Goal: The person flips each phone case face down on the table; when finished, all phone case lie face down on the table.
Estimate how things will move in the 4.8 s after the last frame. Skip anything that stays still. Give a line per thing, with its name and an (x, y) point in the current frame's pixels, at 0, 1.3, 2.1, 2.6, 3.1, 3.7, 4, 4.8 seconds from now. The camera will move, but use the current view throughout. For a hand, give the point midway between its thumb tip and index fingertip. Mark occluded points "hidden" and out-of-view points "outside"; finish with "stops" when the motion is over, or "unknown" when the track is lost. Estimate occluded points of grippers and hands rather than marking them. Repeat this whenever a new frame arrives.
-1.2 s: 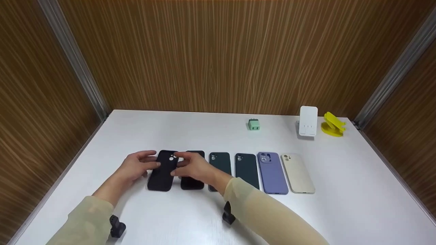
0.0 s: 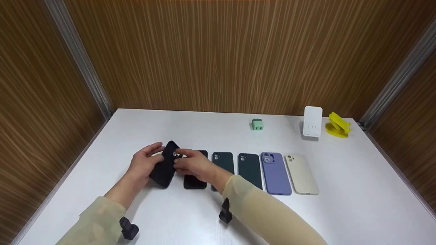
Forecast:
black phone case: (165, 165) (173, 166) (175, 166) (176, 165) (176, 165) (174, 164) (172, 163) (170, 165)
left hand: (167, 149) (178, 156) (180, 157) (177, 153) (176, 154) (176, 154) (175, 152) (173, 152)

